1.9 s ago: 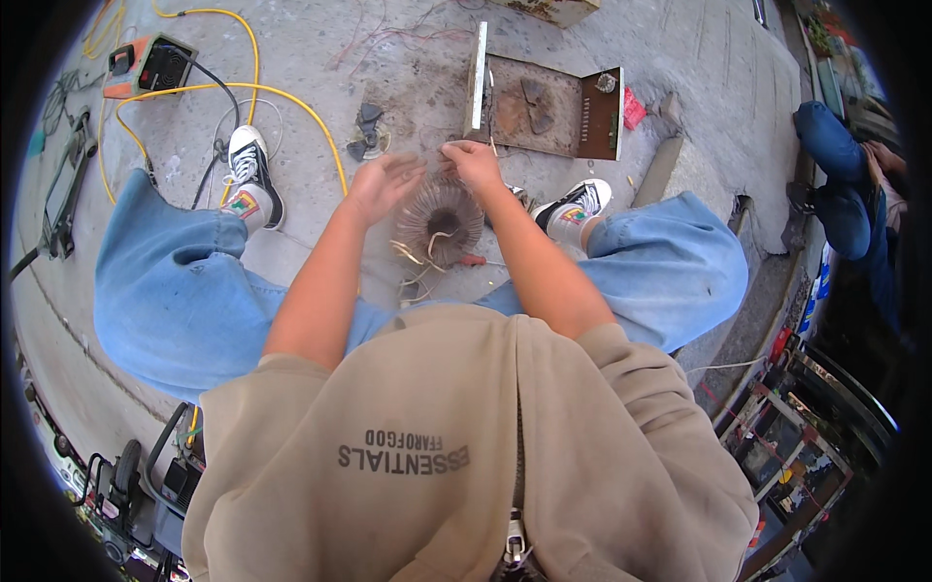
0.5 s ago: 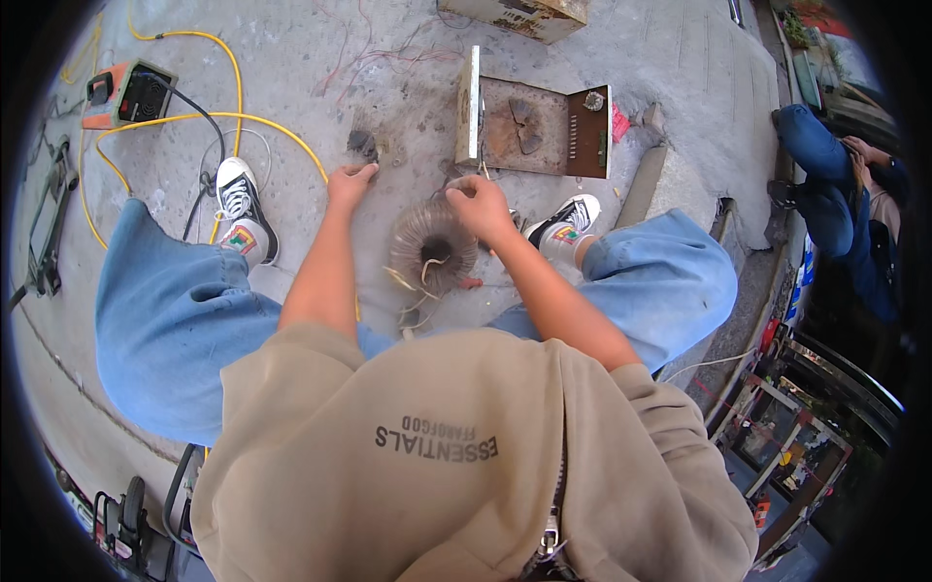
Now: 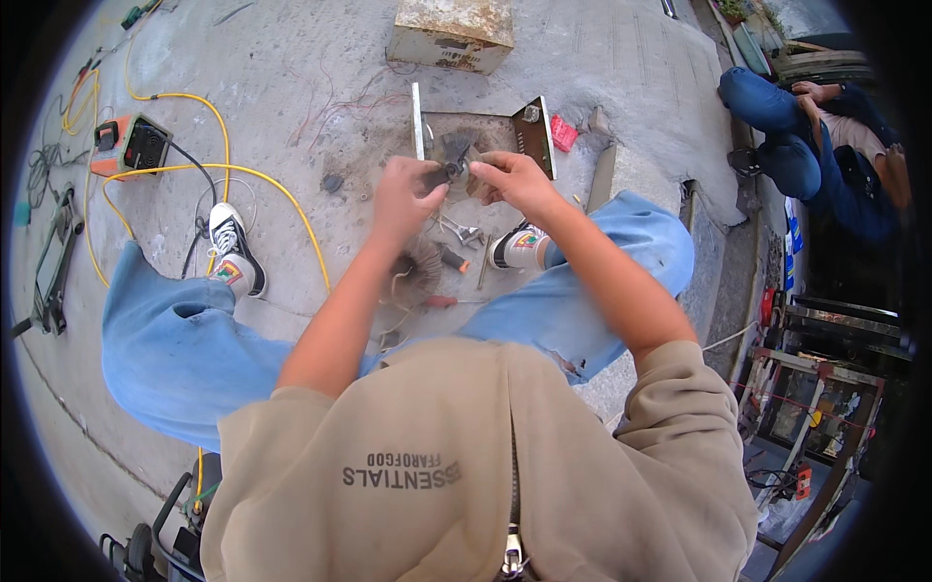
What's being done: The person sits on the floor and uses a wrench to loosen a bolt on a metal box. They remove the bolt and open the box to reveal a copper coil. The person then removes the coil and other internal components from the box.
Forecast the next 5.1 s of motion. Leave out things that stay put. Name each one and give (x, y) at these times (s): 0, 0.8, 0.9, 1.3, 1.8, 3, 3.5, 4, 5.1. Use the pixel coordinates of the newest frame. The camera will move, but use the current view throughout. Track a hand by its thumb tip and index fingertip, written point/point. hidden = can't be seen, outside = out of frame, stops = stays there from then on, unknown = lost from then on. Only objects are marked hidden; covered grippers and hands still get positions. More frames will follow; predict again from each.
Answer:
round metal disc with dark pad: (451, 160) (465, 149) (455, 160) (460, 164) (479, 188) (447, 164) (471, 172) (470, 158) (497, 126)
small dark rubber piece: (332, 183) (332, 183) (332, 183) (332, 183) (332, 183) (332, 183) (326, 142) (411, 119) hidden
left hand: (442, 188)/(430, 162) (430, 155)/(441, 168) (422, 147)/(445, 166) (424, 144)/(442, 150) (461, 163)/(471, 176) (327, 188)/(310, 176) (344, 183)/(333, 181) (427, 147)/(433, 142) (394, 271)/(386, 242)
right hand: (473, 163)/(470, 170) (491, 163)/(486, 161) (488, 167)/(481, 156) (495, 150)/(483, 153) (493, 155)/(481, 180) (446, 156)/(448, 158) (469, 164)/(468, 164) (476, 142)/(475, 136) (411, 143)/(435, 130)

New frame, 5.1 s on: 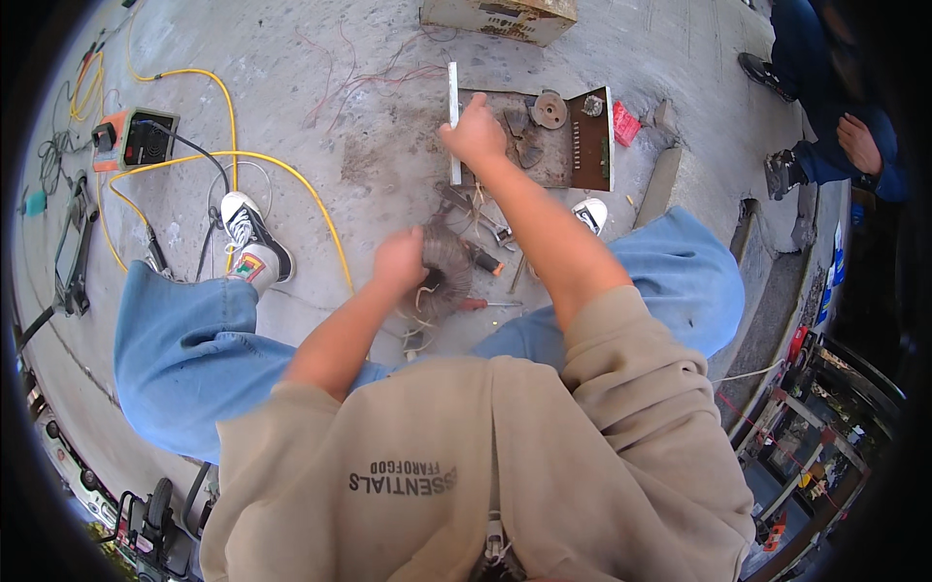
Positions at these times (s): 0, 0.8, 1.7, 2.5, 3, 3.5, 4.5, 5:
toroidal copper coil: (437, 272) (395, 257) (403, 249) (404, 233) (404, 233) (406, 233) (409, 243) (408, 235)
open rusty metal box chassis: (530, 137) (517, 122) (510, 127) stops
claw hammer with black and orange handle: (479, 258) (479, 258) (500, 216) (515, 258) (483, 253) (466, 274) (463, 278) (515, 259)
left hand: (422, 269)/(415, 236) (376, 255)/(370, 226) (387, 248)/(373, 225) (395, 281)/(381, 265) (405, 316)/(410, 309) (394, 260)/(385, 239) (414, 329)/(418, 324) (433, 277)/(420, 240)
right hand: (446, 129)/(475, 113) (445, 152)/(455, 141) (528, 232)/(534, 222) (504, 264)/(515, 280) (481, 270)/(475, 282) (469, 288)/(485, 286) (464, 293)/(479, 294) (515, 278)/(530, 283)

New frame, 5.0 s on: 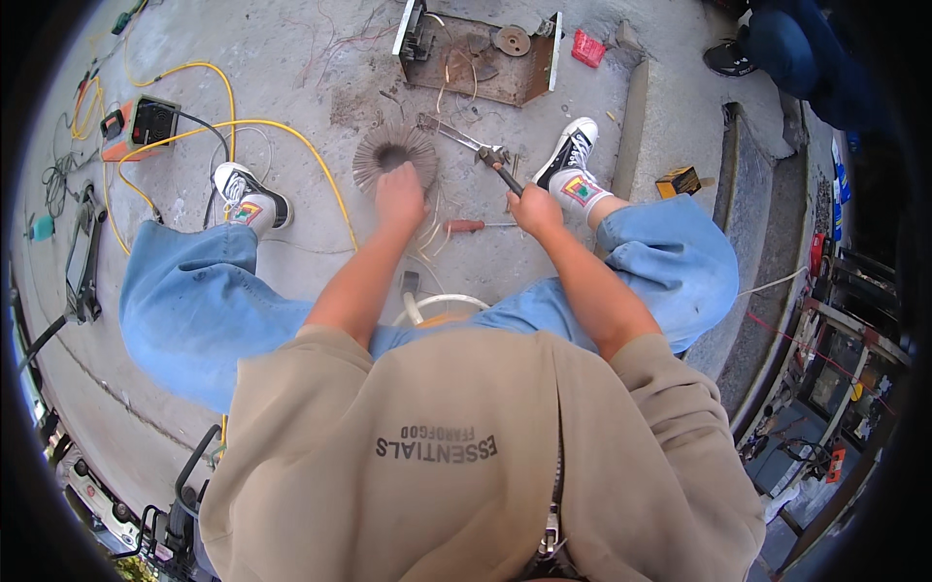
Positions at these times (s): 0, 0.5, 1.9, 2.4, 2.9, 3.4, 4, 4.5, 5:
toroidal copper coil: (395, 160) (386, 165) (374, 188) (373, 189) (376, 190) (373, 189) (363, 194) stops
claw hammer with black and orange handle: (504, 175) (501, 178) (446, 148) (420, 157) (426, 145) (457, 155) (432, 194) (464, 181) (482, 174)
left hand: (426, 204)/(407, 166) (407, 195)/(391, 169) (377, 182)/(336, 170) (392, 203)/(338, 173) (357, 185)/(342, 171) (348, 174)/(344, 185) (334, 186)/(336, 196) (336, 171)/(341, 183) (335, 170)/(345, 182)
right hand: (507, 195)/(525, 202) (505, 201)/(520, 212) (441, 169)/(458, 192) (421, 177)/(437, 197) (426, 171)/(439, 193) (440, 172)/(446, 193) (413, 213)/(423, 233) (456, 203)/(472, 207) (412, 253)/(411, 252)

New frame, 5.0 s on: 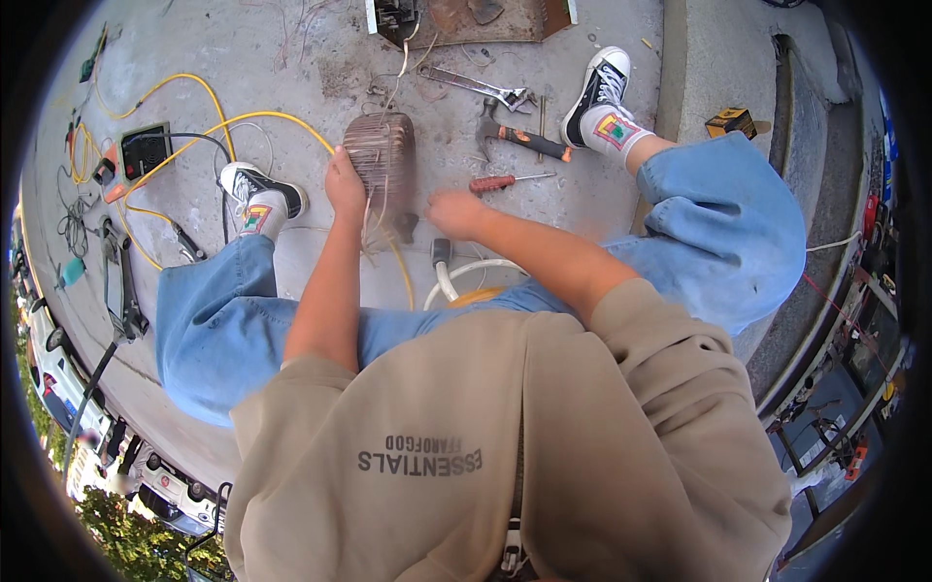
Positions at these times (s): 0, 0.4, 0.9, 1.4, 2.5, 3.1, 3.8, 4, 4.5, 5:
toroidal copper coil: (379, 163) (386, 167) (393, 164) (395, 165) (396, 174) (397, 173) (397, 160) (399, 159) (390, 159) (401, 166)
red-handled screwdriver: (497, 182) (497, 182) (497, 182) (497, 182) (497, 182) (497, 182) (497, 182) (497, 182) (494, 188) (505, 232)
left hand: (340, 147)/(355, 154) (348, 159)/(360, 166) (356, 159)/(364, 164) (360, 163)/(366, 168) (362, 182)/(376, 181) (426, 151)/(398, 113) (425, 167)/(410, 122) (426, 162)/(413, 125) (433, 137)/(435, 105) (426, 111)/(435, 112)
right hand: (440, 217)/(439, 215) (409, 233)/(407, 231) (396, 239)/(390, 229) (462, 204)/(454, 195) (395, 128)/(396, 128) (444, 125)/(435, 116) (446, 144)/(436, 133) (447, 141)/(440, 131) (494, 174)/(489, 186) (492, 209)/(495, 222)

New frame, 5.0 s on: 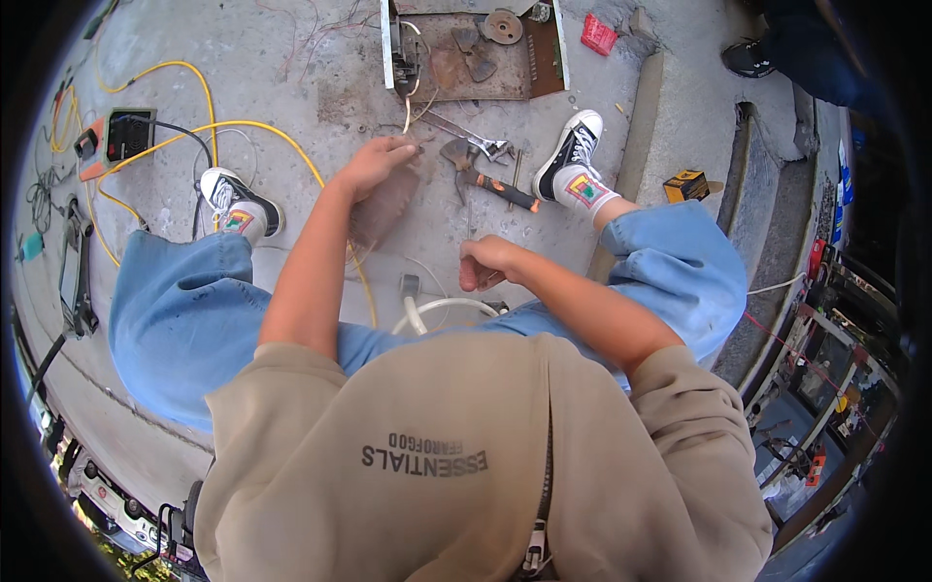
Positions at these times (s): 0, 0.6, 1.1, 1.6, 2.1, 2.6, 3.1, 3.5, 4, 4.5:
red-handled screwdriver: (470, 272) (460, 223) (477, 207) (471, 220) (467, 216) (474, 216) (476, 212) (474, 212) (472, 214) (463, 210)
left hand: (414, 151)/(420, 152) (406, 172)/(408, 157) (413, 161)/(406, 157) (401, 161)/(407, 156) (406, 157)/(410, 149) (410, 155)/(414, 147) stops
right hand: (463, 250)/(465, 262) (462, 225)/(465, 211) (480, 206)/(477, 195) (472, 218)/(474, 208) (469, 212)/(470, 204) (485, 199)/(467, 202) (490, 194)/(468, 195) (490, 195)/(468, 196) (485, 197)/(468, 199) (467, 207)/(470, 200)

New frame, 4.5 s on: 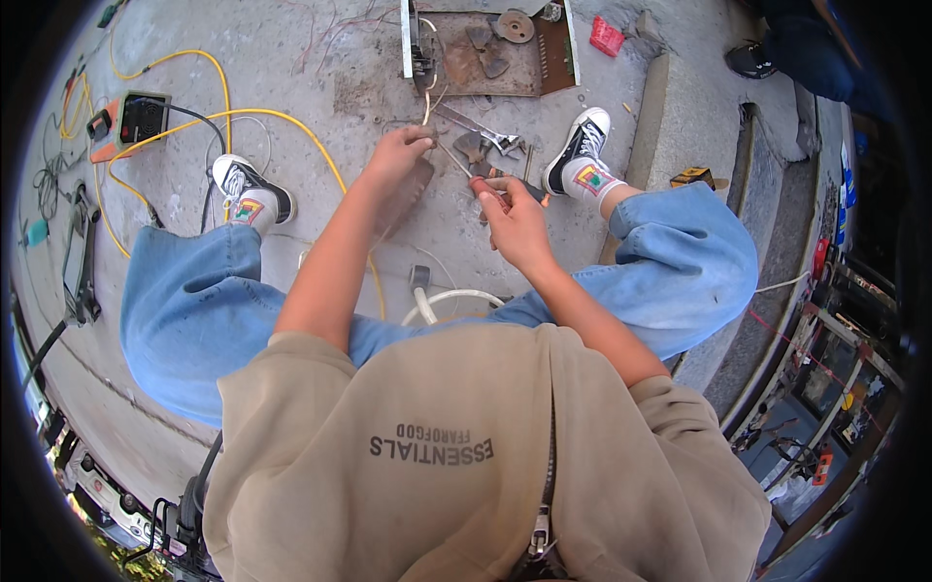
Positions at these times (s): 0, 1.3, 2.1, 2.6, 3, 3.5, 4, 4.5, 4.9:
red-handled screwdriver: (482, 189) (487, 180) (483, 171) (494, 175) (489, 164) (488, 171) (484, 178) (482, 175) (491, 174)
right hand: (483, 193)/(485, 187) (489, 174)/(483, 182) (484, 180)/(493, 169) (500, 156)/(490, 175) (490, 161)/(491, 155) (492, 178)/(492, 166) (481, 180)/(478, 188) (480, 189)/(481, 180) (485, 167)/(477, 178)

